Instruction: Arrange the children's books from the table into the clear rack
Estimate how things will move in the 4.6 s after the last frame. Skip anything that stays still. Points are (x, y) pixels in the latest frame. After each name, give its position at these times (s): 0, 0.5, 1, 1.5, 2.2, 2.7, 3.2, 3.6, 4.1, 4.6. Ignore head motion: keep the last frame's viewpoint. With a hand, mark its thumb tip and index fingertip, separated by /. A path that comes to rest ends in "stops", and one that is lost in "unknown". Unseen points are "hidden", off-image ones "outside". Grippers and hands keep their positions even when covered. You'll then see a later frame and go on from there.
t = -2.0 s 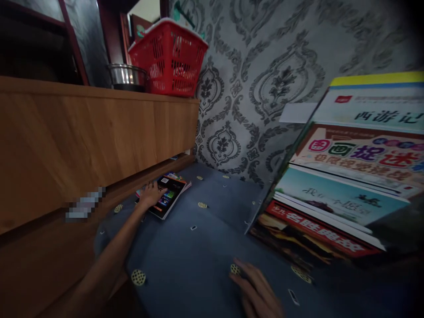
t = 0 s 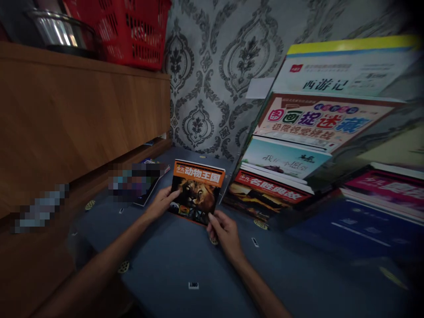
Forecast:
orange and black lion book: (195, 193) (200, 218) (200, 230) (200, 231) (210, 234) (246, 248) (270, 240) (286, 249) (279, 244) (272, 239)
left hand: (182, 191)/(186, 192) (186, 208)/(188, 214) (183, 211)/(190, 209) (184, 210)/(190, 209) (188, 213)/(193, 213) (224, 253)/(231, 243) (252, 235)/(252, 223) (268, 213)/(264, 210) (252, 199)/(259, 208) (255, 236)/(252, 234)
right hand: (207, 214)/(207, 220) (218, 211)/(214, 215) (220, 212)/(209, 212) (224, 214)/(210, 215) (236, 248)/(225, 247) (280, 255)/(265, 253) (314, 263)/(290, 249) (365, 235)/(320, 228) (364, 241)/(301, 227) (387, 247)/(344, 230)

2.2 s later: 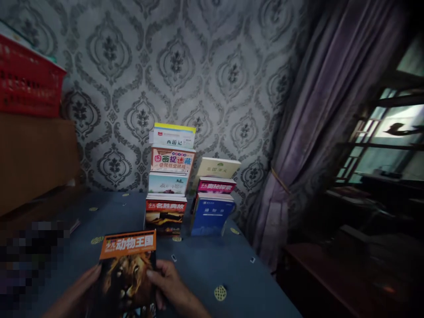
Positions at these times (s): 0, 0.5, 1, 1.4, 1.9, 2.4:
orange and black lion book: (128, 276) (155, 265) (169, 246) stops
left hand: (99, 267)/(110, 264) (133, 284)/(145, 269) (156, 250)/(160, 240) (155, 226)/(161, 225) (147, 221)/(159, 225) (157, 249)/(159, 250)
right hand: (146, 272)/(144, 279) (174, 253)/(173, 260) (187, 245)/(181, 245) (191, 216)/(183, 222) (196, 219)/(181, 226) (204, 217)/(197, 217)

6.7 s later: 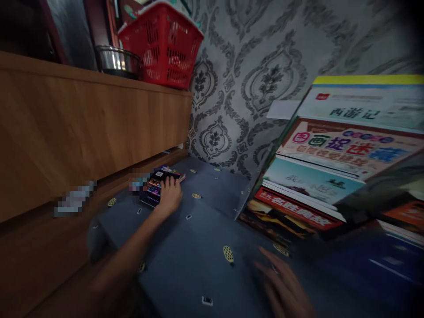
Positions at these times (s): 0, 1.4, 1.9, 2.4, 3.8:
dark blue military sports book: (161, 187) (194, 217) (197, 229) (193, 226) (202, 227)
left hand: (181, 193)/(178, 183) (201, 213)/(200, 209) (193, 206)/(192, 199) (184, 199)/(186, 197) (206, 214)/(208, 203)
right hand: (261, 278)/(252, 266) (212, 245)/(206, 231) (198, 241)/(191, 230) (188, 206)/(186, 196) (208, 234)/(217, 221)

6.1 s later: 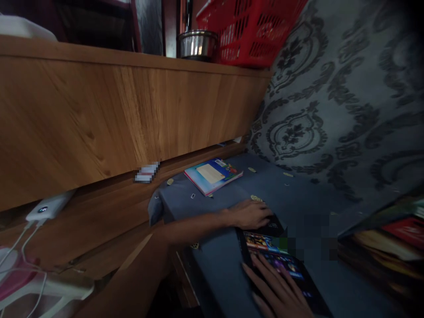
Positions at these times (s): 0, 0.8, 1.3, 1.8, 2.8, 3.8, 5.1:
dark blue military sports book: (277, 263) (270, 258) (273, 260) (299, 260) (283, 280) (283, 283) (291, 285)
left hand: (270, 221)/(273, 217) (241, 233)/(269, 242) (243, 233)/(269, 249) (270, 245)/(278, 251) (269, 237)/(273, 229) (291, 262)/(321, 270) (274, 303)/outside

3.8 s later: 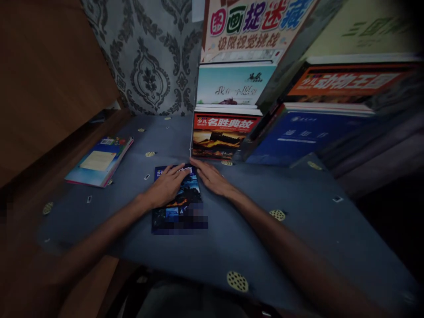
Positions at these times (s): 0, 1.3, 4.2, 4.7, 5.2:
dark blue military sports book: (179, 200) (178, 199) (178, 206) (176, 205) (189, 179)
left hand: (176, 183)/(190, 173) (170, 222)/(194, 212) (161, 179)/(161, 171) (162, 177)/(162, 173) (177, 166)/(177, 164)
right hand: (197, 170)/(189, 159) (189, 177)/(185, 166) unknown

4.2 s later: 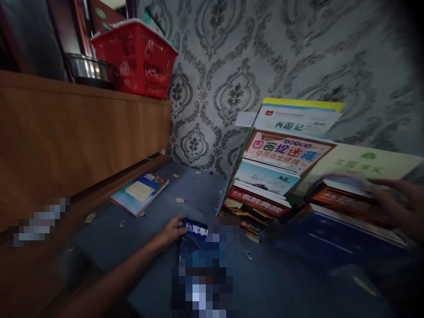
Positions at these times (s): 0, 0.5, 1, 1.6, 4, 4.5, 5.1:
dark blue military sports book: (201, 268) (201, 265) (216, 240) (234, 254) hidden (232, 257) (233, 257)
left hand: (192, 230)/(190, 220) (193, 229)/(191, 224) (210, 223)/(208, 220) (227, 194)/(221, 182) (308, 176)/(304, 171) (383, 206)/(397, 194) (382, 208)/(384, 193)

